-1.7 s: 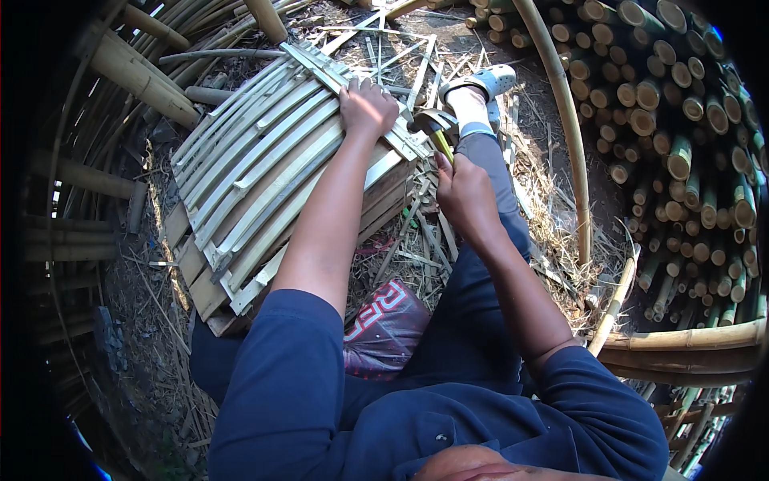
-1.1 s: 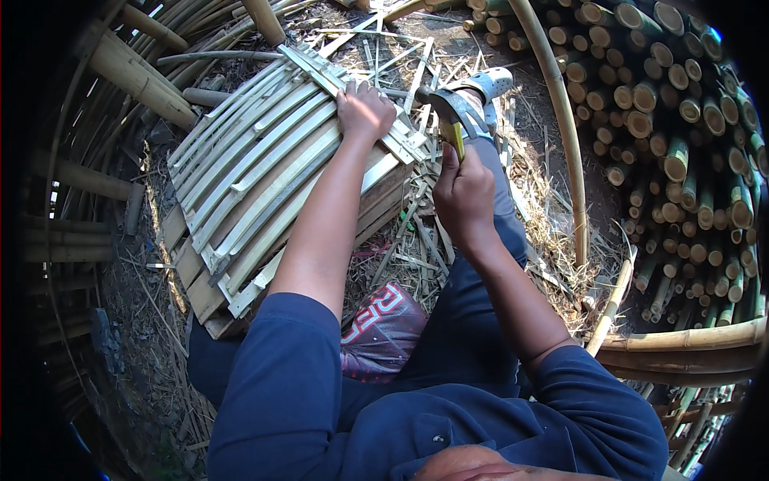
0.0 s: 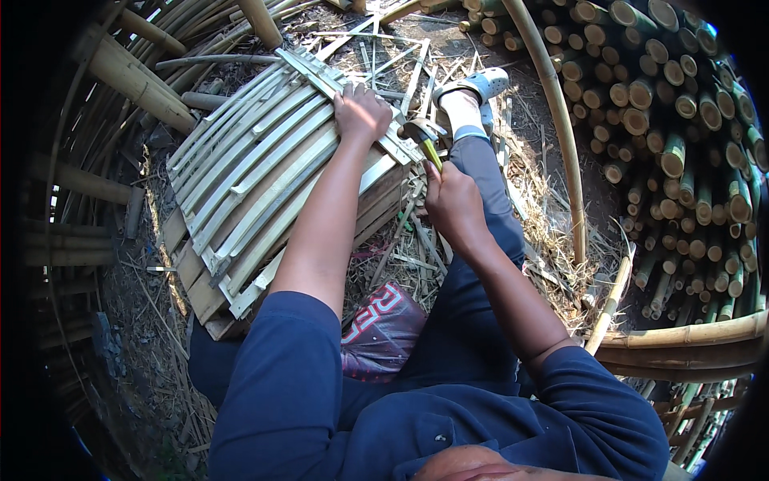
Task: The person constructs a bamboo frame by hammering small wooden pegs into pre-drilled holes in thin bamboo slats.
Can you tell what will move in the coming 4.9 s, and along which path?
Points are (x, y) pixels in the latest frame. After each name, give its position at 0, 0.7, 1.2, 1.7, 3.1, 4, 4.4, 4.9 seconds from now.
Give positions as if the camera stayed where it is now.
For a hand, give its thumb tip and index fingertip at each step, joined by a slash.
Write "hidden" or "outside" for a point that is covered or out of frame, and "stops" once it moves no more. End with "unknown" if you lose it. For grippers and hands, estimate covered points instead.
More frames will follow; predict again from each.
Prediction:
claw hammer with yellow and black handle: (429, 150) (424, 151) (425, 147) (398, 115) (429, 153) (442, 135) (426, 144) (423, 147)
right hand: (427, 169)/(436, 183) (429, 164)/(437, 176) (425, 165)/(435, 177) (388, 139)/(397, 139) (432, 166)/(446, 181) (440, 148)/(453, 167) (429, 157)/(443, 172) (427, 159)/(442, 176)

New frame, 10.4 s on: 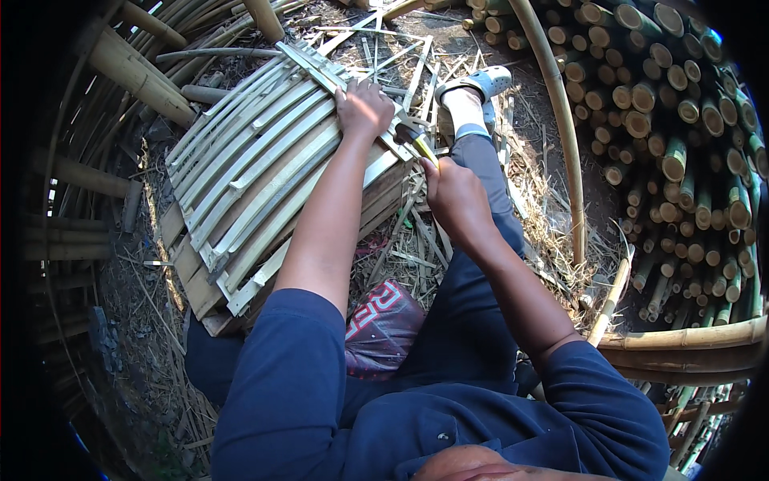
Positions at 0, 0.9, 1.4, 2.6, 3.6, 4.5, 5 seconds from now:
claw hammer with yellow and black handle: (423, 148) (423, 159) (449, 127) (444, 141) (439, 133) (438, 167) (439, 159)
right hand: (427, 164)/(440, 180) (424, 168)/(439, 185) (434, 151)/(446, 171) (431, 165)/(444, 179) (409, 145)/(417, 154) (441, 181)/(449, 194) (442, 171)/(451, 186)

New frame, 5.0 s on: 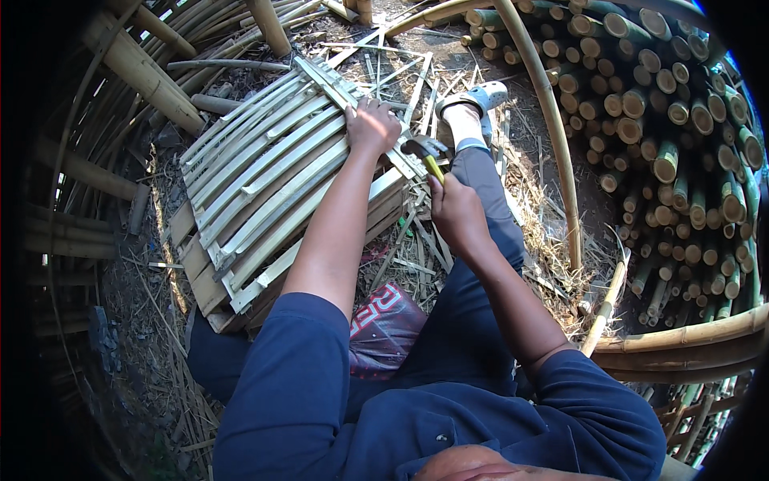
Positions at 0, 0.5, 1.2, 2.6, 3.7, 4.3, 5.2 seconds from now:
claw hammer with yellow and black handle: (431, 166) (417, 177) (439, 163) (447, 151) (431, 169) (452, 156) (453, 156)
right hand: (435, 176)/(443, 191) (421, 188)/(432, 202) (436, 176)/(445, 194) (431, 168)/(439, 185) (431, 182)/(441, 199) (430, 174)/(437, 192) (443, 174)/(450, 188)

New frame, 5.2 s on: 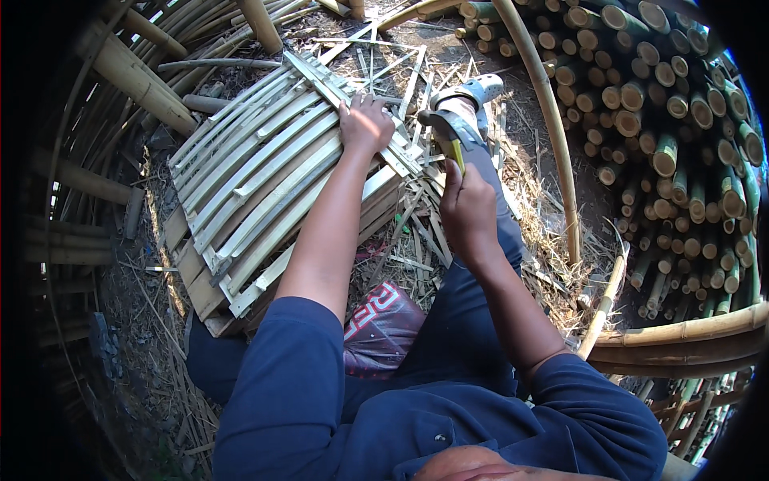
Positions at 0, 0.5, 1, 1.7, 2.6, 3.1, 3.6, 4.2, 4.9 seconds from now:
claw hammer with yellow and black handle: (455, 150) (422, 181) (431, 158) (460, 154) (420, 176) (443, 163) (433, 154) stops
left hand: (381, 111)/(379, 96) (384, 111)/(383, 96) (380, 112)/(379, 98) (380, 112)/(378, 101) (388, 111)/(385, 100) (382, 111)/(380, 100) (391, 180)/(387, 134) (383, 180)/(390, 151) (383, 116)/(379, 115)
right hand: (445, 169)/(451, 183) (424, 181)/(434, 195) (429, 173)/(435, 192) (449, 168)/(451, 186) (423, 187)/(433, 202) (427, 156)/(426, 176) (419, 158)/(421, 172) (419, 164)/(408, 156) (418, 161)/(409, 157)

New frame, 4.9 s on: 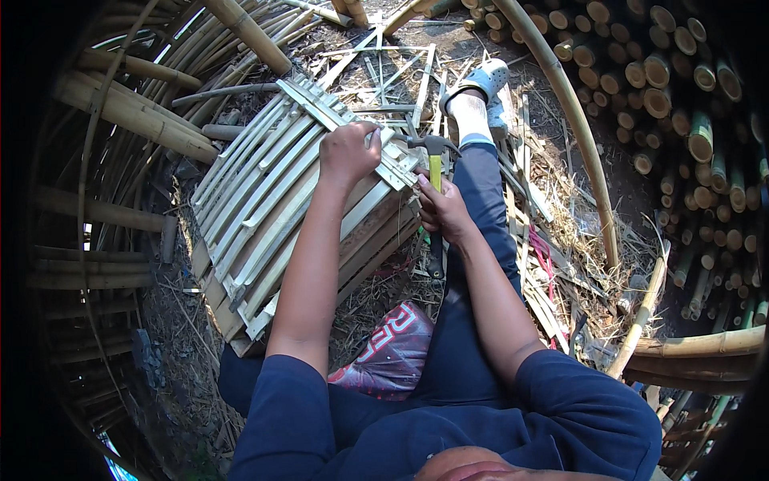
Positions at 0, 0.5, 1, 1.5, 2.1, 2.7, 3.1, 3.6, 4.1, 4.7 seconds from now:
claw hammer with yellow and black handle: (435, 171) (436, 169) (436, 171) (435, 172) (445, 169) (427, 183) (451, 161) (430, 186) (438, 172) (432, 188)
left hand: (376, 135)/(374, 134) (398, 132)/(401, 124) (393, 137)/(397, 123) (385, 131)/(381, 117) (391, 133)/(387, 115) (394, 135)/(396, 119) stops
right hand: (419, 179)/(413, 173) (422, 178)/(415, 172) (422, 179)/(415, 171) (421, 180)/(415, 171) (440, 176)/(447, 195) (426, 195)/(442, 207) (433, 178)/(444, 191) (428, 197)/(442, 213) (430, 191)/(440, 204) (431, 200)/(443, 211)

